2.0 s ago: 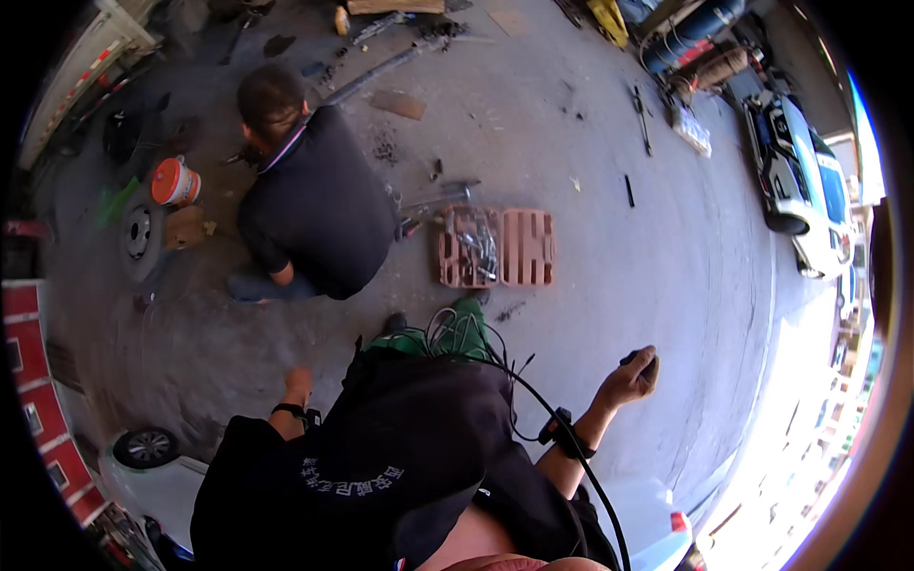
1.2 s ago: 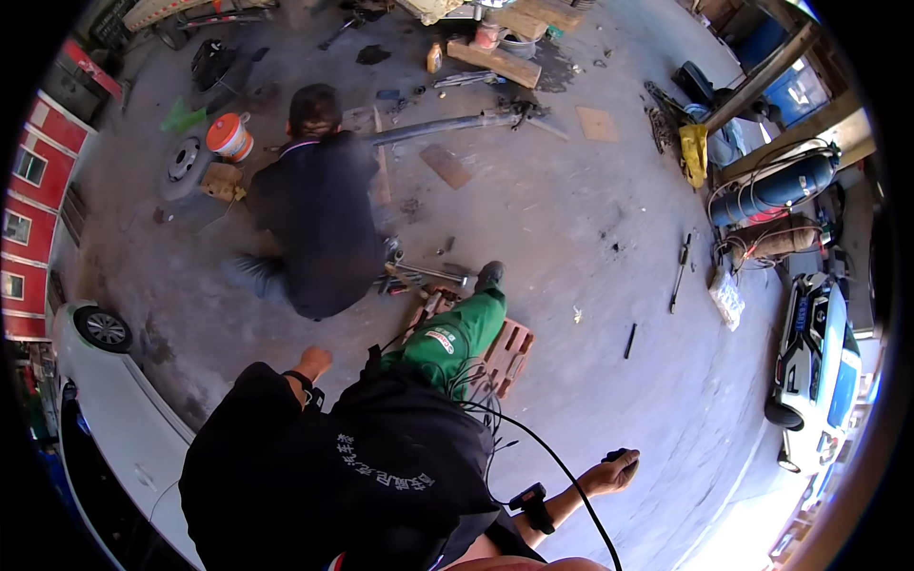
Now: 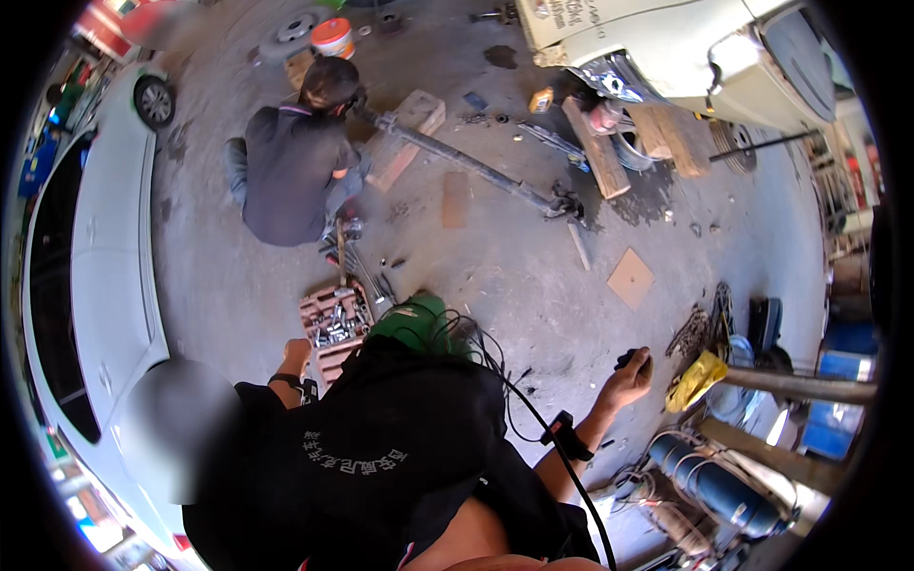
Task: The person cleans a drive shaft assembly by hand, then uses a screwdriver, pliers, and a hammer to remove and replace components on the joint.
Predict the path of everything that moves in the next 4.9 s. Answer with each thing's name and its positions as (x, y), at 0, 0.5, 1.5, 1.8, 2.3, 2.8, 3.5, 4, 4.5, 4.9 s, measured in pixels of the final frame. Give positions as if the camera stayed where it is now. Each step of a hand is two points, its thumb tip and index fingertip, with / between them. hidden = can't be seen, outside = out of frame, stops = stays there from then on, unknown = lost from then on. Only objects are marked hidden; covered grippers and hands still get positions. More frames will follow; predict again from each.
long dark metal axle shaft with jointed ends: (464, 161) (464, 161) (464, 161) (464, 161) (464, 161) (464, 161) (464, 161) (472, 177) stops
left hand: (309, 345)/(310, 347) (349, 347)/(348, 349) (352, 323)/(355, 326) (364, 248)/(371, 251) (362, 270)/(367, 272) (392, 263)/(398, 265) (465, 230)/(459, 227) (500, 195)/(505, 174) (493, 198)/(500, 180) (493, 196)/(500, 181)
right hand: (644, 348)/(625, 358) (648, 276)/(634, 292) (646, 160)/(638, 179) (678, 232)/(665, 246) (681, 334)/(664, 342) (686, 328)/(678, 331) (572, 261)/(571, 266) (555, 235)/(555, 239) (536, 229)/(535, 228) (532, 223)/(530, 220)

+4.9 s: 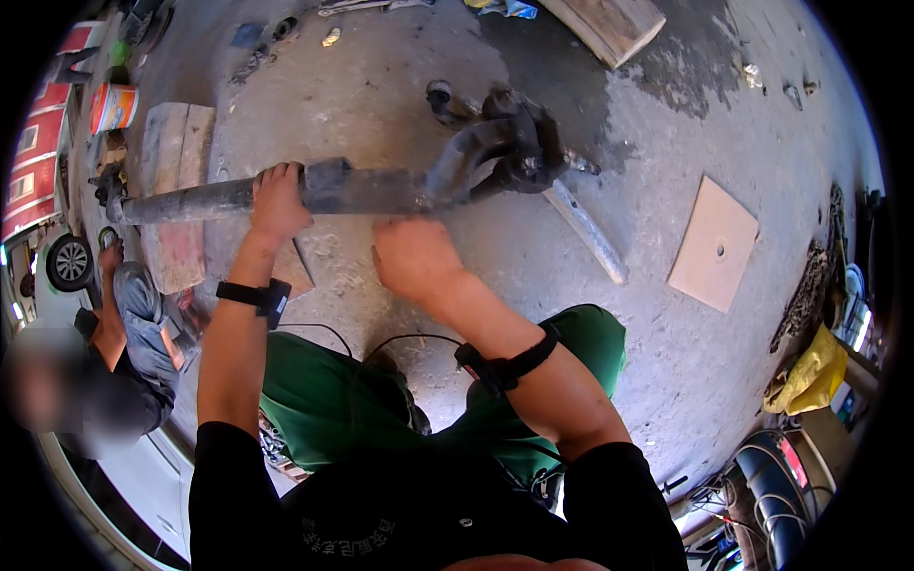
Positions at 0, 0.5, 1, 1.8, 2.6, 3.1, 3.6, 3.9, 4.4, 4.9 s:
long dark metal axle shaft with jointed ends: (260, 194) (266, 194) (262, 191) (249, 193) (258, 167) (238, 164) (235, 170) (236, 175) (258, 188) (257, 195)
left hand: (300, 211)/(298, 166) (304, 211)/(301, 167) (308, 197)/(309, 169) (349, 193)/(330, 156) (366, 132)/(239, 13) (211, 322)/(187, 287) (266, 388)/(275, 381) (368, 456)/(358, 458) (289, 418)/(298, 415) (247, 243)/(244, 228)
right hand: (393, 251)/(390, 239) (398, 215)/(391, 177) (395, 195)/(387, 158) (413, 196)/(405, 154) (413, 187)/(422, 140) (412, 179)/(413, 137) (412, 174)/(409, 133) (408, 187)/(402, 141) (394, 188)/(384, 158) (381, 195)/(371, 160)

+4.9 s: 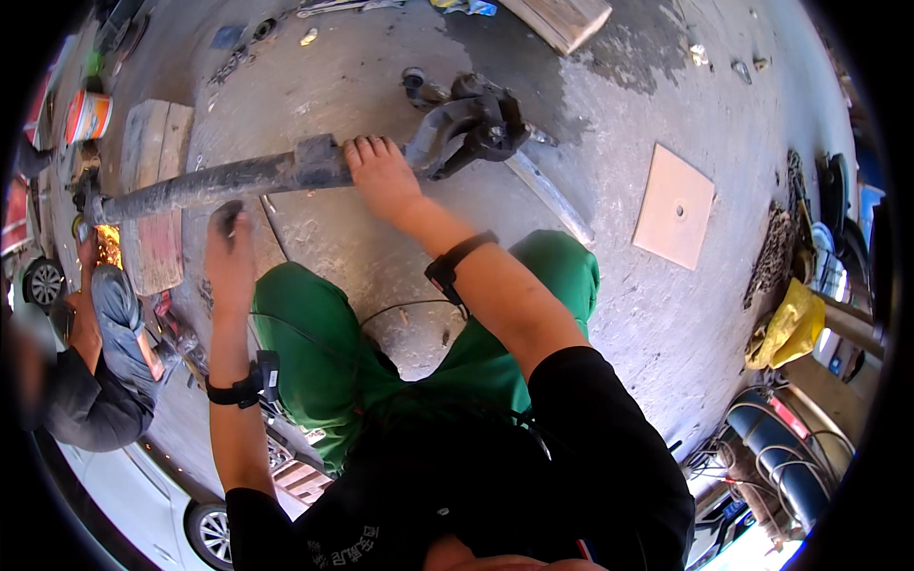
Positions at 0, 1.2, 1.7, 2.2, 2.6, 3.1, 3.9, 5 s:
long dark metal axle shaft with jointed ends: (243, 177) (226, 168) (205, 171) (233, 115) (225, 93) (223, 79) (249, 170) (249, 170)
screwdriver with red and black handle: hidden hidden (207, 390) (207, 390) (207, 390) (205, 384) (219, 379) (190, 211)
left hand: (236, 216)/(232, 205) (145, 347)/(131, 334) (256, 453)/(267, 451) (240, 386)/(243, 384) (235, 368)/(238, 368) (231, 372)/(233, 372) (253, 357)/(260, 348) (285, 403)/(290, 403)
right hand: (361, 171)/(351, 140) (378, 162)/(367, 126) (388, 162)/(378, 116) (417, 122)/(418, 85) (428, 113)/(434, 73) (425, 108)/(440, 64) (244, 307)/(219, 305) (227, 191)/(239, 182)

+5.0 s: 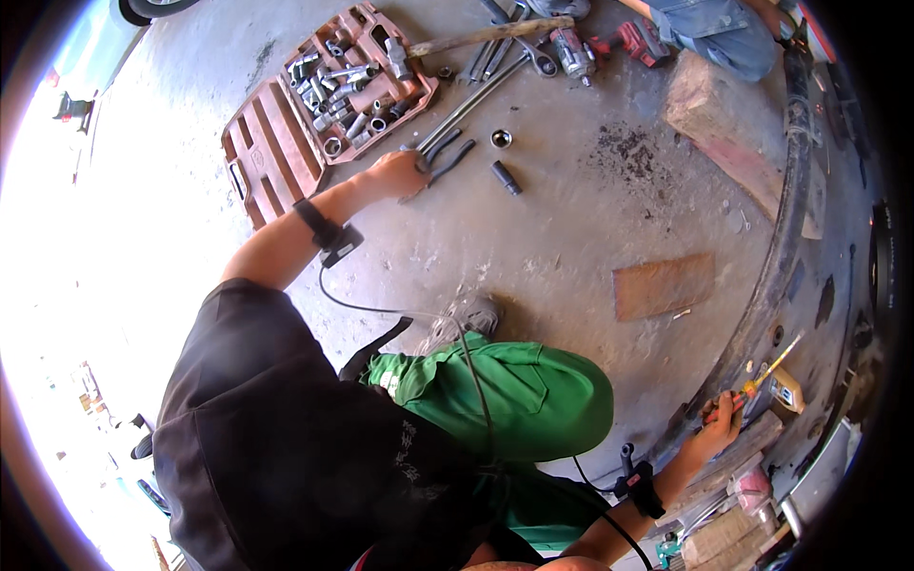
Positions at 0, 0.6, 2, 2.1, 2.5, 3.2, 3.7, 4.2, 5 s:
long dark metal axle shaft with jointed ends: (778, 264) (778, 264) (778, 264) (778, 264) (706, 302) (706, 299) (707, 296) stops
screwdriver with red and black handle: (748, 390) (759, 441) (603, 540) (604, 539) (610, 543) (611, 534) stops
pliers with dark handles: (444, 156) (447, 152) (683, 451) (680, 444) (670, 443) stops
left hand: (427, 179)/(419, 174) (423, 181)/(409, 160) (689, 440)/(695, 441) (686, 432)/(693, 434) (680, 429)/(688, 433) stops
right hand: (728, 393)/(723, 393) (741, 436)/(742, 435) (574, 511)/(582, 513) (573, 510)/(583, 513) (576, 515)/(589, 521) (578, 508)/(587, 511) (574, 512)/(584, 517) (580, 513)/(590, 519) (584, 506)/(587, 501)

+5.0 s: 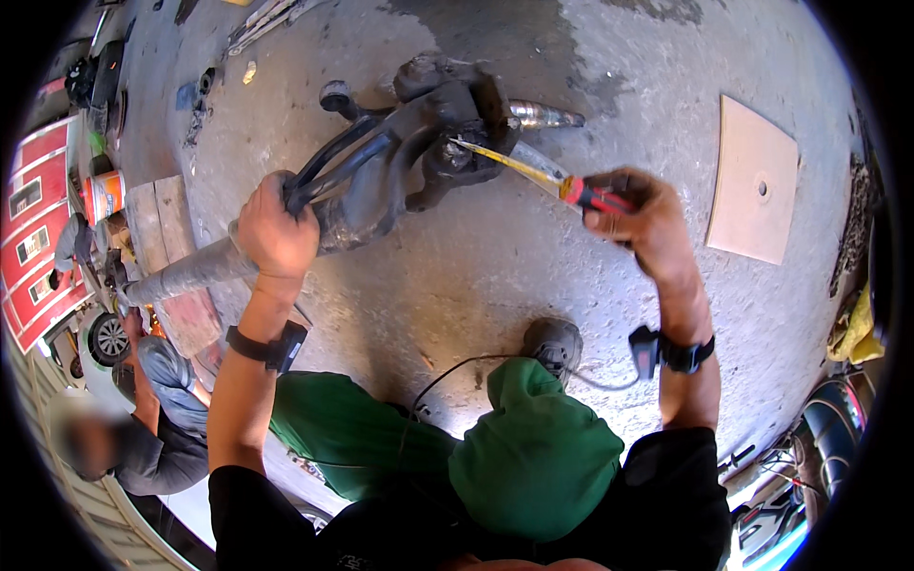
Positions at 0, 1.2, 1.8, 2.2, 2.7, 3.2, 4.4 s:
screwdriver with red and black handle: (571, 190) (550, 201) (548, 200) (543, 206) (547, 202) (552, 208) (539, 204)
pliers with dark handles: (340, 158) (318, 174) (319, 171) stops
right hand: (583, 222)/(589, 191) (562, 226)/(571, 199) (556, 222)/(570, 195) (551, 227)/(564, 200) (551, 223)/(564, 195) (561, 235)/(571, 203) (548, 226)/(558, 200)

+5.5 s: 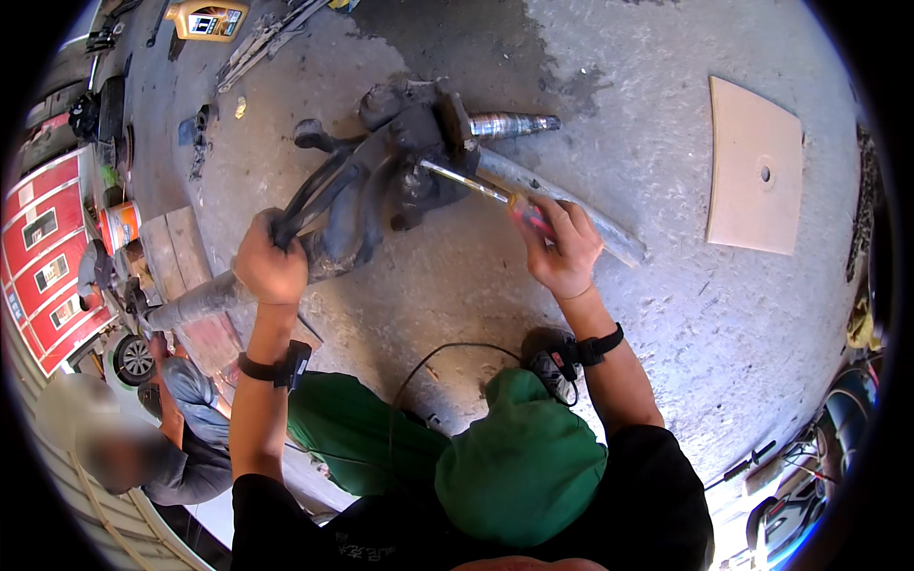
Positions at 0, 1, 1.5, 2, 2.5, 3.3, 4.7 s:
screwdriver with red and black handle: (517, 204) (535, 224) (553, 176) (530, 238) (507, 205) (497, 212) (485, 182)
pliers with dark handles: (314, 197) (327, 188) stops
right hand: (527, 221)/(538, 195) (548, 253)/(555, 213) (573, 202)/(578, 167) (554, 272)/(552, 228) (542, 232)/(540, 197) (530, 240)/(537, 218) (521, 198)/(537, 178)

